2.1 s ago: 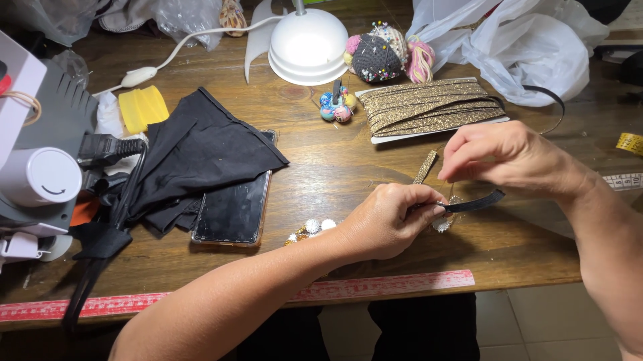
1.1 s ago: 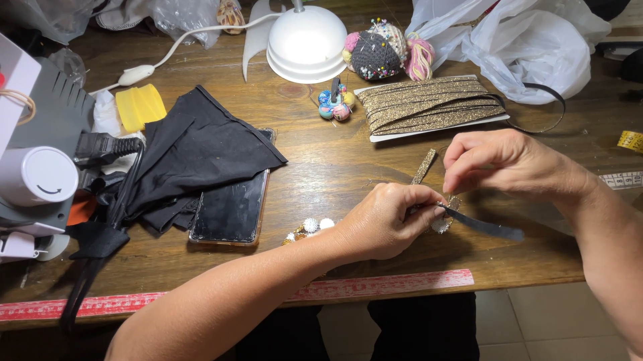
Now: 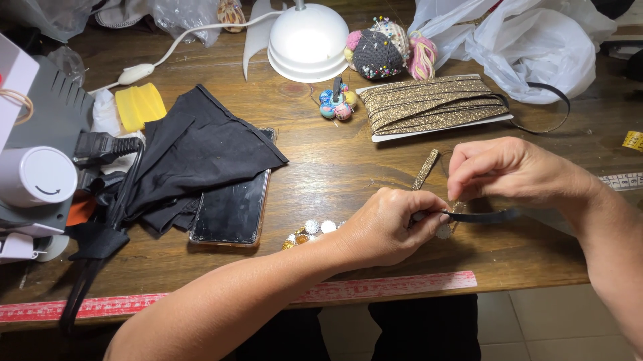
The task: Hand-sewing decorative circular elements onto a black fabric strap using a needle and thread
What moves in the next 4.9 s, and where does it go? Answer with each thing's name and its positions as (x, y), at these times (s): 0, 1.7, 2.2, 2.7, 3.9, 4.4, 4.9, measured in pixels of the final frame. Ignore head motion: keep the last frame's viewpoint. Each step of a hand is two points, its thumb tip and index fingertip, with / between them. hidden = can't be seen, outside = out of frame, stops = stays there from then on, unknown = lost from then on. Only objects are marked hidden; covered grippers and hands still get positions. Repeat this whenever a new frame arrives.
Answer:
sewing needle with dark thread: (451, 204) (446, 208) hidden hidden (450, 224) (450, 222) (451, 218)
left hand: (443, 218)/(445, 220) (445, 214)/(447, 216) (440, 211)/(444, 211) (442, 209)/(445, 214) (442, 211)/(447, 207) (445, 208)/(444, 210) (448, 217)/(446, 223)
right hand: (460, 195)/(454, 200) (464, 231)/(451, 221) unknown

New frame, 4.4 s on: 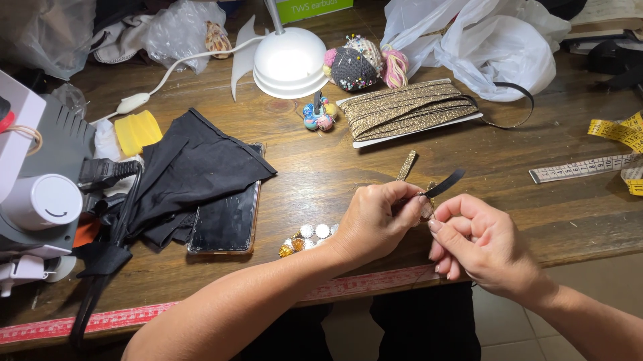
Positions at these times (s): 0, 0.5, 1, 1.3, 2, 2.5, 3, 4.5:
black and gold strap with round decorations: (423, 198) (427, 204) (433, 208) (429, 206) (428, 208) (430, 213) (430, 211) (425, 213)
sewing needle with dark thread: (429, 215) (431, 211) (437, 200) (437, 191) (437, 198) (444, 173) (513, 53) (431, 202)
left hand: (421, 201)/(422, 203) (424, 209)/(424, 216) (425, 215)/(432, 213) (421, 209)/(431, 209) (425, 207)/(428, 212) (424, 213)/(430, 212) (425, 211)/(430, 214) (419, 212)/(429, 214)
right hand: (432, 224)/(436, 225) (433, 221)/(438, 221) (458, 206)/(458, 195) (442, 205)/(449, 191) (445, 193)/(436, 196) (452, 150)/(448, 160) (515, 43)/(501, 56) (439, 198)/(432, 200)

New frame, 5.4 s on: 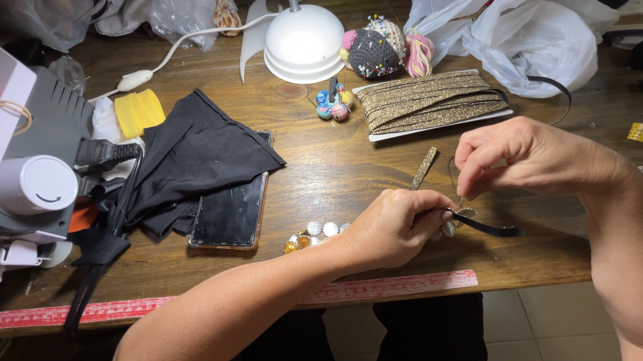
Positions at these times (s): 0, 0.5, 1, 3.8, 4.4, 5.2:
black and gold strap with round decorations: (449, 214) (449, 214) (450, 214) (456, 208) (454, 204) (449, 198)
sewing needle with dark thread: (460, 202) (460, 201) (460, 203) hidden (462, 226) hidden
left hand: (448, 214)/(453, 217) (445, 216)/(453, 214) (444, 216)/(455, 216) (449, 212)/(456, 210) (453, 205)/(457, 213) (446, 198)/(452, 207)
right hand: (469, 196)/(463, 199) (470, 195)/(464, 198) (469, 196)/(463, 201) outside (468, 237)/(466, 237) (563, 253)/(545, 260)

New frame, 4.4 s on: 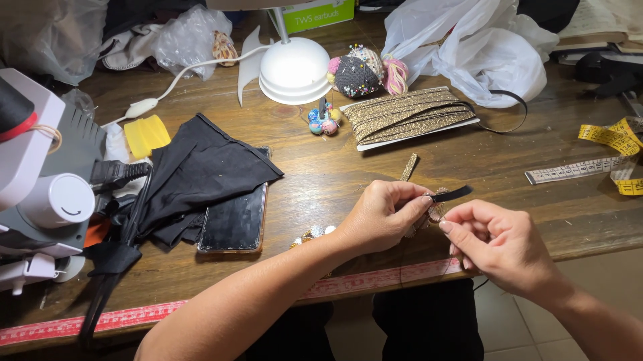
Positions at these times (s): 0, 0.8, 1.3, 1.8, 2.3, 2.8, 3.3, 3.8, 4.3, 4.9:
sewing needle with dark thread: (440, 219) hidden hidden hidden (437, 183) (433, 185) (434, 188) (439, 191) (567, 53) hidden
left hand: (429, 200)/(434, 208) (424, 194)/(430, 202) (424, 199)/(431, 197) (427, 201)/(435, 202) (426, 194)/(436, 201) (424, 195)/(435, 201) (429, 199)/(436, 204) (431, 205)/(431, 210) (428, 197)/(428, 207) (425, 196)/(421, 211)
right hand: (445, 228)/(444, 229) (522, 231)/(509, 239) unknown

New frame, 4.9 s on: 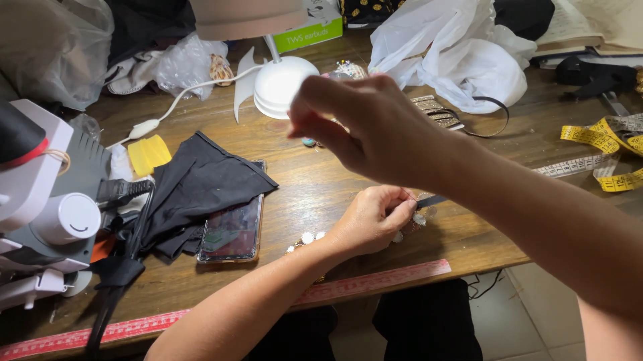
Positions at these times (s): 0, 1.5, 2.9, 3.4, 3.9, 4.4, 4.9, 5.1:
sewing needle with dark thread: hidden (427, 214) (426, 213) (430, 206) (425, 195) (416, 192) (431, 108) (447, 89)
left hand: (413, 203)/(410, 218) (419, 208)/(418, 202) (419, 204)/(420, 204) (422, 210)/(424, 207) (419, 209)/(422, 208) (414, 205)/(418, 202) (415, 217)/(419, 209) (418, 214)/(421, 213)
right hand: (291, 129)/(304, 131) (432, 229)/(429, 227) (428, 225)/(433, 198) (434, 230)/(449, 195) (438, 194)/(435, 188) (416, 185)/(415, 190) (432, 112)/(429, 117) (440, 94)/(439, 99)

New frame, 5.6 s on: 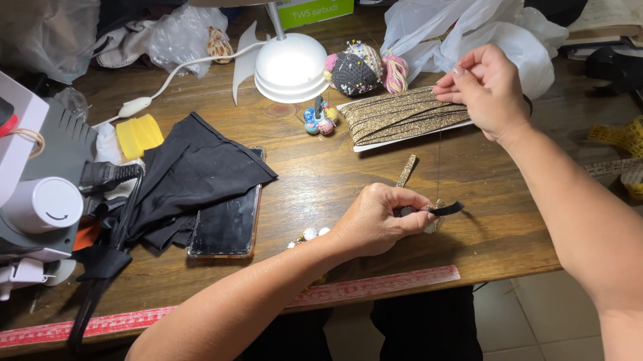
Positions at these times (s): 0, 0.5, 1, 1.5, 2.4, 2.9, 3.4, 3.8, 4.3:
sewing needle with dark thread: (454, 68) (440, 111) (433, 201) (435, 204) (434, 209) (441, 222) (450, 237) (456, 247) (441, 233)
right hand: (455, 71)/(460, 69) (445, 100)/(439, 104) (437, 198)/(432, 201) (438, 197)/(435, 202) (445, 201)/(425, 195) (464, 235)/(460, 228) outside/(637, 232) (470, 263)/(465, 261) (445, 248)/(440, 240)

